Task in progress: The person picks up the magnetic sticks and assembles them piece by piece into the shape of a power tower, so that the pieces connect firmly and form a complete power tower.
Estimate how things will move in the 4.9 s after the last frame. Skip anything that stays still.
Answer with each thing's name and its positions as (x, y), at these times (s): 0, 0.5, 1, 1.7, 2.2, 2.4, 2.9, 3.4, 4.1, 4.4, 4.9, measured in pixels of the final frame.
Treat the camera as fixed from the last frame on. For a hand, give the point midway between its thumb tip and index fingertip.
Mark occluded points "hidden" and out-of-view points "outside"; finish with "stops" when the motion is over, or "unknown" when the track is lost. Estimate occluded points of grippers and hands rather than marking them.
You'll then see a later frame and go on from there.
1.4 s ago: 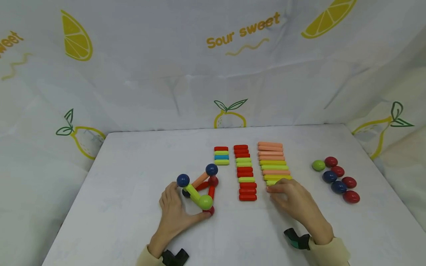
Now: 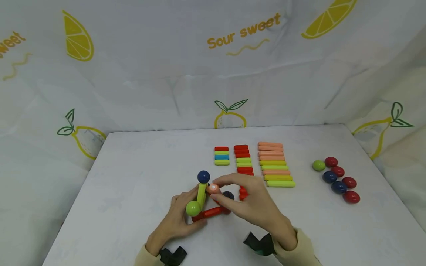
magnetic stick and ball tower: (207, 201) (206, 201) (207, 199) (209, 201) (212, 201) (212, 202) (211, 202) (208, 202) (207, 202) (207, 202) (199, 196)
long peach stick: (214, 190) (209, 209) (210, 208) (210, 209) (211, 211) (211, 212) (211, 212) hidden hidden hidden hidden
short lime stick: (222, 162) (222, 162) (222, 162) (222, 162) (220, 162) (220, 166) (226, 168) (210, 209) (210, 207) (210, 205) (191, 198)
left hand: (209, 204) (209, 210) (201, 206) (207, 209) (207, 214) (206, 215) (201, 212) (201, 212) (201, 212) (205, 212) (184, 193)
right hand: (219, 192) (206, 212) (205, 210) (209, 200) (225, 166) (225, 169) (225, 171) (209, 214) (209, 211) (208, 203) (226, 161)

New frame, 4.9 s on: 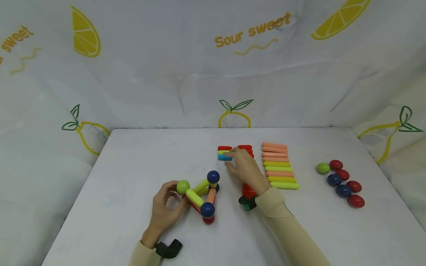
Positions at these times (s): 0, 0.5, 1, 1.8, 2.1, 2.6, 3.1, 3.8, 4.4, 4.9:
magnetic stick and ball tower: (202, 196) (202, 195) (204, 196) (207, 199) (207, 200) (207, 196) (212, 195) (213, 194) (207, 194) (204, 197)
short lime stick: (194, 197) (194, 196) (193, 192) (203, 189) (204, 189) (204, 185) (204, 184) (209, 182) (206, 182) (206, 185)
short blue stick: (225, 157) (222, 158) (225, 167) (214, 199) (213, 200) (211, 200) (210, 198) (211, 198) (197, 194) (193, 193)
short lime stick: (223, 152) (223, 152) (223, 152) (223, 152) (223, 152) (223, 152) (223, 152) (222, 152) (224, 156) (223, 161)
left hand: (188, 191) (201, 194) (199, 191) (206, 192) (206, 192) (203, 191) (205, 193) (226, 191) (207, 191) (200, 190)
right hand: (230, 161) (230, 164) (228, 167) (213, 204) (212, 206) (209, 206) (231, 160) (228, 159) (230, 160) (225, 164)

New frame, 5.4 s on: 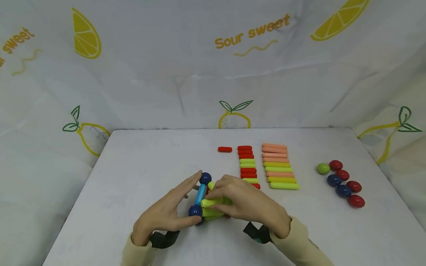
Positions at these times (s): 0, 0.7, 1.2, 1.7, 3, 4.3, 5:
magnetic stick and ball tower: (206, 202) (205, 201) (211, 202) (212, 202) (212, 201) (216, 203) (216, 210)
short lime stick: (212, 185) (212, 185) (216, 191) (219, 193) (220, 192) (221, 192) (218, 199)
short blue stick: (200, 195) (201, 195) (200, 195) (202, 195) (203, 193) (206, 197) (206, 212)
short lime stick: (212, 202) (212, 209) (210, 209) (211, 209) (212, 208) (218, 211) (223, 218)
short red stick: (225, 149) (225, 149) (223, 150) (219, 150) (210, 172) (209, 176) (200, 189)
short red stick: hidden hidden hidden hidden (250, 197) (233, 199) (234, 199)
right hand: (214, 207) (211, 212) (225, 150) (221, 153) (252, 199) (237, 204) (247, 199)

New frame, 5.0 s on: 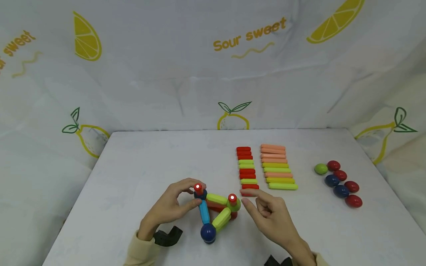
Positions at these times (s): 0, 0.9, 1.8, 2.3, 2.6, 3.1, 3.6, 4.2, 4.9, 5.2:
short blue stick: (204, 212) (211, 216) (216, 214) (216, 216) stops
short lime stick: (222, 218) (226, 206) (226, 199) stops
short red stick: (199, 189) (196, 197) (197, 204) (197, 208) stops
short red stick: (232, 199) (225, 185) (221, 179) stops
short red stick: (250, 193) (246, 195) (234, 213) (235, 213) stops
dark blue ball: (341, 191) (341, 191) (341, 191) (341, 191) (341, 191) (342, 191) (343, 190) (229, 171) (217, 173) (215, 171)
left hand: (208, 197) (205, 213) (206, 216) (205, 220) stops
right hand: (245, 199) (247, 197) (238, 214) (253, 208) (309, 191) (346, 192) (348, 190) (236, 174) (224, 176) (222, 175)

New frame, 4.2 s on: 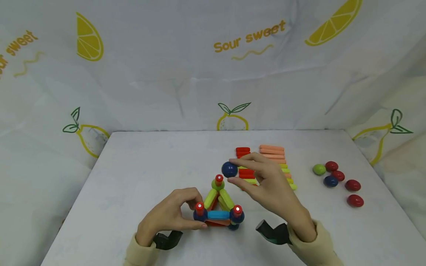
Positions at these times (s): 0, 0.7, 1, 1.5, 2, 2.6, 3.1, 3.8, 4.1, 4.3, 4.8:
dark blue ball: (230, 169) (218, 172) stops
dark blue ball: (331, 181) (331, 181) (331, 181) (331, 181) (331, 181) (306, 168) (205, 201) (199, 202) stops
red ball: (355, 200) (355, 200) (355, 200) (355, 200) (355, 200) (355, 200) (355, 200) (355, 200) (354, 200) (354, 200) (338, 192)
right hand: (236, 174) (224, 175) (222, 174) (255, 169) (335, 180) (309, 171) (206, 210) (268, 183) (340, 181) (357, 195) (343, 194)

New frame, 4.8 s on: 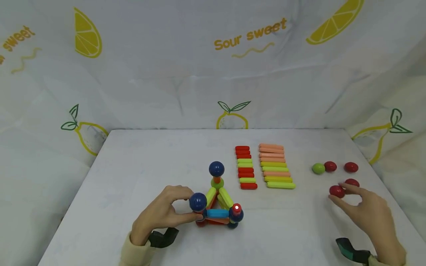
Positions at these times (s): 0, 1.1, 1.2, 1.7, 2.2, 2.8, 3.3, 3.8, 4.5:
magnetic stick and ball tower: (218, 203) (218, 203) (218, 203) (218, 202) (218, 203) (215, 205) (215, 203) (215, 203) (206, 192)
dark blue ball: (198, 202) (198, 202) (197, 202) (198, 202) (197, 202) (197, 202) (197, 201) (196, 201) (188, 166)
red ball: (337, 191) (240, 203) (241, 203) (241, 204) (241, 204) (238, 199) (236, 205) (235, 209) (204, 201)
long lime stick: (281, 185) (281, 185) (281, 185) (276, 187) (271, 177) (216, 189) (219, 203) (217, 207) (195, 184)
left hand: (206, 215) (206, 214) (206, 214) (206, 214) (206, 214) (206, 214) (207, 214) (209, 215) (196, 191)
right hand: (342, 194) (256, 197) (269, 186) (279, 193) (271, 178) (215, 190) (216, 208) (212, 209) (287, 178)

